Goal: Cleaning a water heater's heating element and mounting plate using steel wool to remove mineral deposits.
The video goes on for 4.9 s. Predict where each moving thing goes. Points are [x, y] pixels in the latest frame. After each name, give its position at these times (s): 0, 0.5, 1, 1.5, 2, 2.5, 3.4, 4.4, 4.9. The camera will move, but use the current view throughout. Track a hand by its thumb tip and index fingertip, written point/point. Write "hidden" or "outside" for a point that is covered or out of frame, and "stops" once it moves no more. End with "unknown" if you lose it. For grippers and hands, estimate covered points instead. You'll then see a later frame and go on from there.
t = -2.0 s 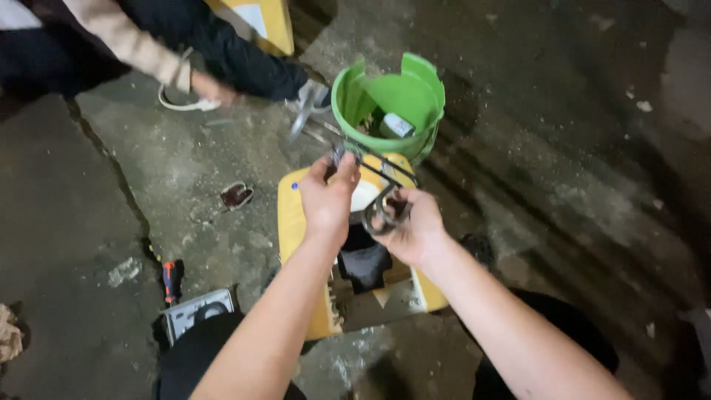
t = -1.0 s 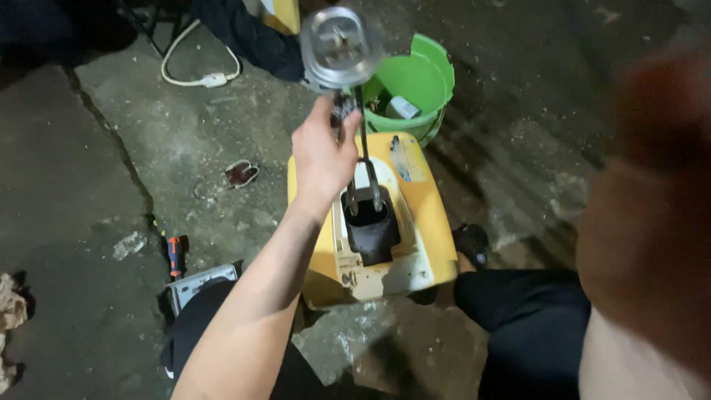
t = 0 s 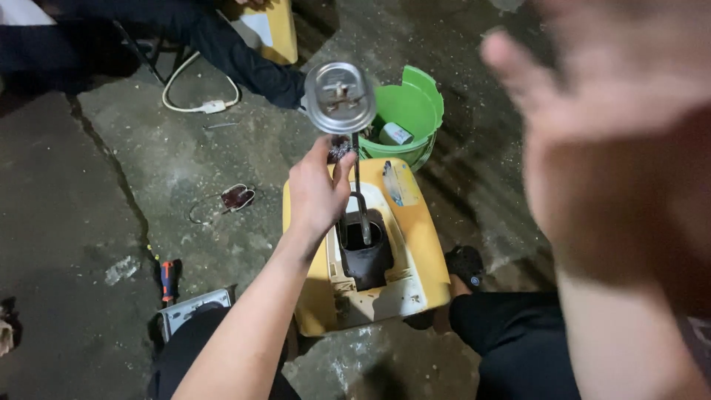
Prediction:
metal heating element with oval mounting plate: [350, 156] [381, 167] [371, 136] [378, 117] [362, 133] [355, 150] [352, 167] [395, 212] [385, 178]
steel wool pad: [339, 149] [330, 141] [321, 132] [333, 139] [367, 167] [366, 184] [315, 146] [385, 208] [398, 187]
left hand: [350, 157]/[339, 143] [362, 164]/[371, 158] [317, 138]/[324, 114] [334, 143]/[322, 131] [367, 162]/[365, 162] [371, 178]/[362, 185] [320, 143]/[322, 154] [370, 211]/[383, 203] [389, 197]/[397, 188]

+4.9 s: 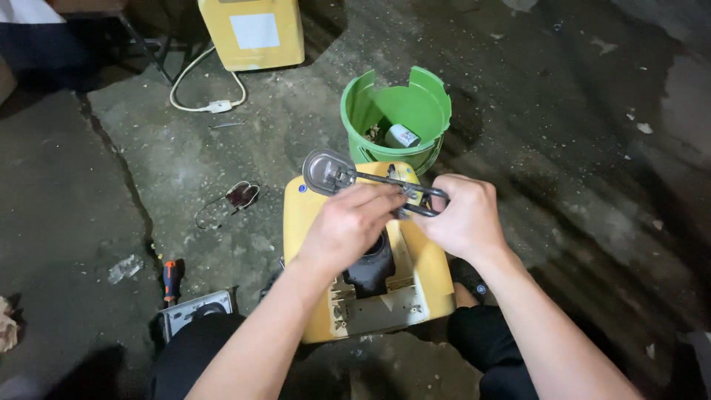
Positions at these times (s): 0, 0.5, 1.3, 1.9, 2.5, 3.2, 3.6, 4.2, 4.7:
metal heating element with oval mounting plate: [389, 190] [389, 180] [399, 169] [373, 181] [368, 181] [349, 179] [353, 172] [348, 185] [352, 168]
steel wool pad: [402, 200] [356, 163] [332, 151] [334, 162] [327, 147] [316, 151] [345, 175] [328, 155] [336, 146]
left hand: [393, 209]/[401, 201] [368, 179]/[374, 183] [328, 165]/[325, 156] [346, 162]/[343, 171] [333, 146]/[340, 163] [321, 162]/[330, 167] [345, 164]/[350, 180] [326, 155]/[332, 166] [335, 144]/[344, 160]
right hand: [420, 218]/[441, 217] [423, 213]/[441, 218] [441, 201]/[457, 210] [405, 214]/[421, 222] [405, 219]/[416, 239] [385, 230]/[398, 248] [382, 226]/[398, 242] [368, 239]/[383, 252] [361, 248]/[385, 229]

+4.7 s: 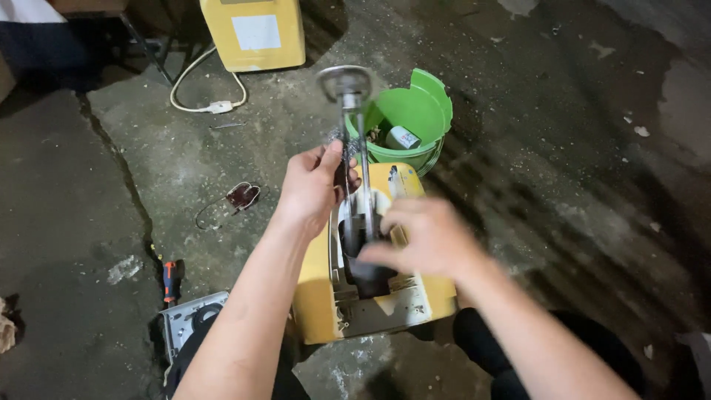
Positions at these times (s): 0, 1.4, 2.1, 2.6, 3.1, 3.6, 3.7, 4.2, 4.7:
metal heating element with oval mounting plate: [355, 167] [382, 162] [378, 175] [379, 181] [369, 171] [380, 150] [370, 170] [369, 164] [375, 148]
steel wool pad: [340, 144] hidden hidden hidden [302, 151] [310, 142] [298, 139] [305, 156] [331, 149]
left hand: [338, 143]/[347, 158] [385, 188]/[402, 188] [362, 183]/[374, 190] [343, 172]/[345, 181] [314, 163]/[300, 152] [320, 155]/[297, 148] [310, 153]/[291, 141] [315, 158]/[300, 164] [336, 165]/[320, 154]
right hand: [365, 247]/[389, 228] [411, 212]/[444, 184] [399, 214]/[432, 191] [402, 219]/[430, 191] [404, 221]/[438, 187] [417, 216]/[452, 189] [409, 229]/[443, 196] [401, 226]/[444, 190] [399, 216]/[448, 188]

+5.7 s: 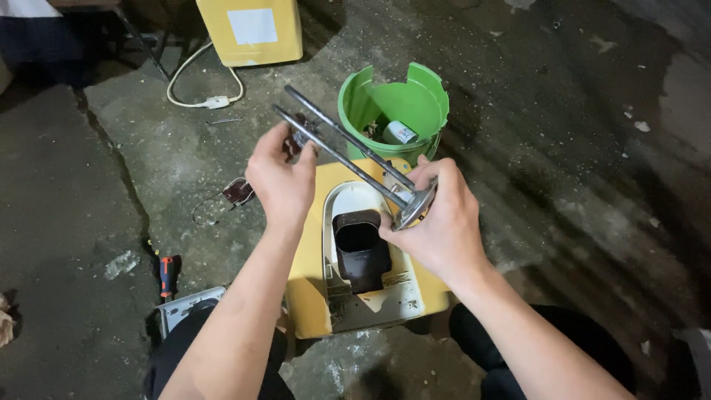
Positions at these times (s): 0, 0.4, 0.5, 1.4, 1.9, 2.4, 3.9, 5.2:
metal heating element with oval mounting plate: [350, 150] [357, 147] [364, 136] [356, 157] [351, 152] [353, 162] [372, 112] [367, 165]
steel wool pad: [302, 131] [311, 137] [317, 138] [306, 134] [316, 128] [312, 146] [318, 147] [326, 157]
left hand: [317, 146]/[297, 126] [326, 148]/[312, 140] [331, 149]/[314, 135] [316, 144]/[301, 127] [318, 144]/[313, 128] [321, 156]/[307, 149] [313, 136]/[323, 154] [328, 174]/[320, 170]
right hand: [384, 218]/[421, 189] [386, 214]/[431, 185] [385, 211]/[437, 183] [385, 224]/[428, 187] [384, 220]/[427, 193] [380, 225]/[422, 194] [388, 194]/[443, 181] [394, 221]/[435, 185]

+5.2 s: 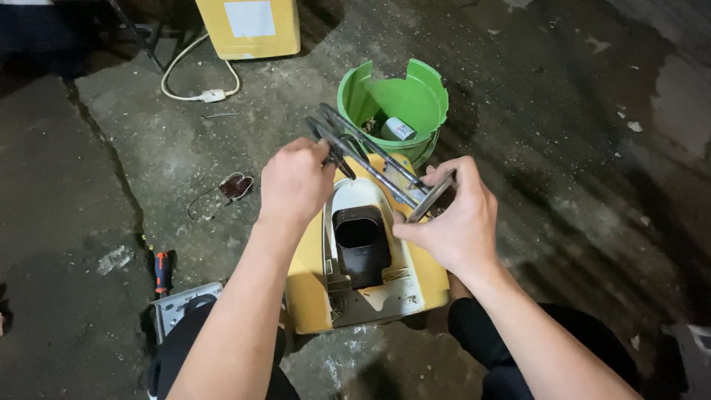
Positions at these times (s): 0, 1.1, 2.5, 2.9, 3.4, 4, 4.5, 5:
metal heating element with oval mounting plate: [372, 161] [381, 131] [372, 162] [399, 134] [376, 145] [376, 157] [375, 156] [361, 147]
steel wool pad: [330, 152] [320, 114] [325, 137] [347, 178] [379, 167] [386, 177] [405, 200] [360, 150]
left hand: [332, 169]/[323, 165] [328, 130]/[327, 134] [345, 154]/[330, 176] [352, 190]/[340, 186] [384, 178]/[376, 148] [382, 190]/[387, 182] [394, 201]/[396, 191] [366, 163]/[363, 154]
right hand: [399, 218]/[440, 182] [453, 155]/[426, 179] [437, 186]/[412, 218] [460, 175]/[426, 202] [447, 185]/[413, 210] [432, 197]/[419, 220] [433, 194]/[421, 213] [413, 185]/[412, 205]

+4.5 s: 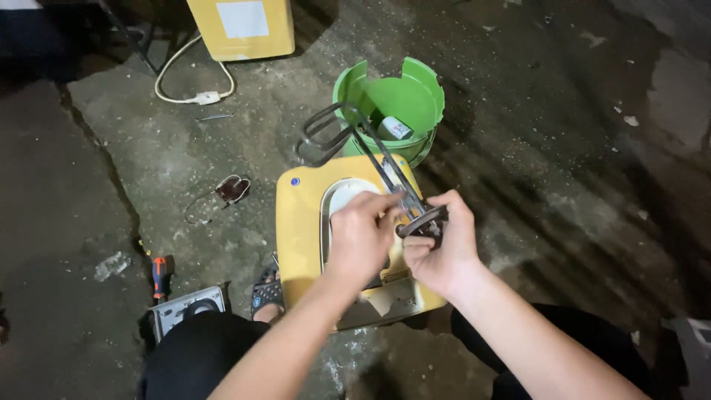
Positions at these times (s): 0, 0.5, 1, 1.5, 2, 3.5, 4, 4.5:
metal heating element with oval mounting plate: [372, 158] [357, 149] [360, 149] [373, 127] [455, 92] [393, 200] [396, 211] [435, 172]
steel wool pad: [403, 201] [357, 152] [344, 139] [399, 173] [372, 158] [321, 175] [368, 194] [369, 215]
left hand: [392, 202]/[394, 192] [363, 164]/[359, 156] [352, 159]/[359, 155] [381, 178]/[385, 173] [372, 170]/[372, 157] [321, 189]/[319, 170] [366, 198]/[368, 188] [364, 226]/[366, 210]
right hand: [431, 194]/[420, 214] [411, 186]/[410, 206] [407, 185]/[408, 202] [417, 170]/[421, 187] [496, 129]/[500, 144] [396, 206]/[400, 195] [395, 204]/[395, 195] [469, 159]/[467, 149]

